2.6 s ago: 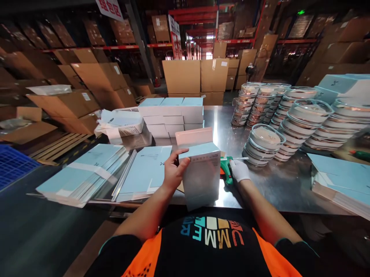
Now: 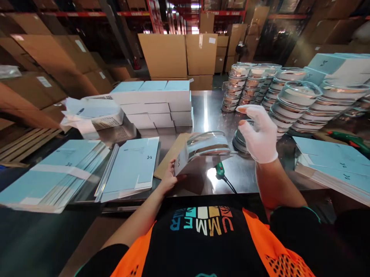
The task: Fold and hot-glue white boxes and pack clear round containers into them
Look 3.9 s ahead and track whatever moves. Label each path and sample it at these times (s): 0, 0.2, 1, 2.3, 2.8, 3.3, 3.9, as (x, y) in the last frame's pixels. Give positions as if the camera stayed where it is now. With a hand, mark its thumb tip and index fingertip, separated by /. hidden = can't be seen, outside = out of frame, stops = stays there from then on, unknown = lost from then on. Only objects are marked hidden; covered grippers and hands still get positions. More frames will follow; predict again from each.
green hot glue gun: (220, 168) (220, 168) (220, 168) hidden (216, 151) stops
white and light blue box: (197, 165) (194, 163) (186, 155) (190, 158) (187, 159) (189, 160) (185, 163)
clear round container: (207, 145) (191, 140) hidden hidden hidden hidden hidden
left hand: (187, 175)/(179, 160) (187, 177)/(180, 162) (177, 164)/(172, 150) (190, 161)/(184, 153) (178, 154)/(174, 149) (182, 157)/(179, 152) (180, 161)/(183, 157)
right hand: (235, 124)/(233, 114) (215, 156)/(209, 133) (197, 148)/(200, 137) unknown

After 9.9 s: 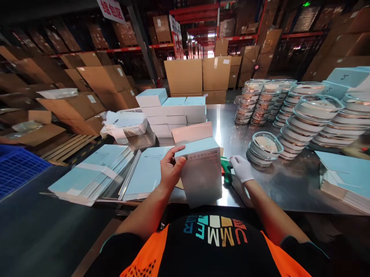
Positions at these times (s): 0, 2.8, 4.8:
white and light blue box: (198, 165) (214, 175) (201, 166)
clear round container: (267, 145) (209, 174) hidden
left hand: (186, 155)/(184, 148) (202, 190)/(195, 171) (194, 171)/(192, 161)

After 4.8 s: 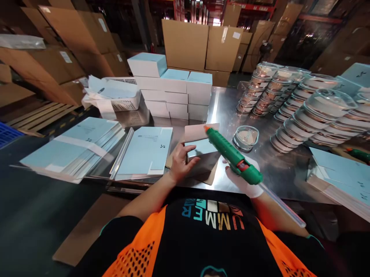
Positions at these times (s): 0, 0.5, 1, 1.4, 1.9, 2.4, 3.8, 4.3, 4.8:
white and light blue box: (201, 152) (200, 151) (197, 153) (200, 154) (202, 158) (206, 153) (176, 66) stops
white and light blue box: (147, 152) (147, 152) (147, 152) (147, 152) (147, 152) (147, 152) (152, 151) (151, 136) (201, 148)
left hand: (197, 157)/(194, 147) (199, 161)/(195, 150) (188, 152)/(186, 144) (193, 156)/(191, 148) (194, 160)/(198, 154) (190, 160)/(179, 143) (162, 120)/(149, 115) (146, 119)/(141, 123) (196, 154)/(180, 125)

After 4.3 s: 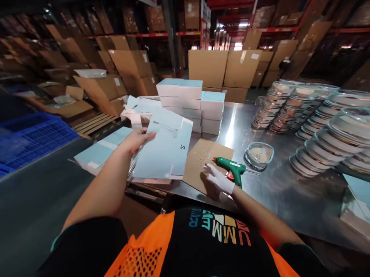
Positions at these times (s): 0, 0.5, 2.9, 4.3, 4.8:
white and light blue box: (165, 146) (207, 161) (206, 163) (207, 141) (216, 173)
clear round container: (258, 156) (258, 156) (258, 156) (262, 156) (223, 160)
left hand: (162, 132)/(158, 135) (200, 167)/(190, 139) (197, 154)/(195, 146) (195, 163)/(186, 145) (203, 187)/(198, 170)
right hand: (203, 173)/(202, 165) (230, 167)/(213, 155) unknown

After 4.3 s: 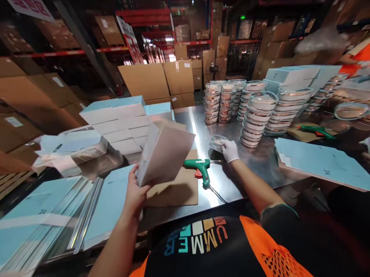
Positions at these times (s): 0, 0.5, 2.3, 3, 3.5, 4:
green hot glue gun: (199, 168) (199, 168) (214, 144) (204, 152) (201, 162) (201, 162)
white and light blue box: (166, 152) (187, 177) (163, 178) (169, 175) (170, 173) (164, 180)
clear round container: (219, 144) (187, 162) hidden hidden hidden hidden
left hand: (159, 180)/(144, 166) (179, 198)/(169, 184) (158, 178)/(154, 170) (165, 176)/(160, 169) (161, 177)/(161, 170) (164, 183)/(166, 178)
right hand: (222, 145)/(219, 144) (196, 159)/(193, 148) (207, 162)/(208, 152) (197, 158)/(199, 165) (184, 156)/(184, 152) (183, 177)/(179, 172)

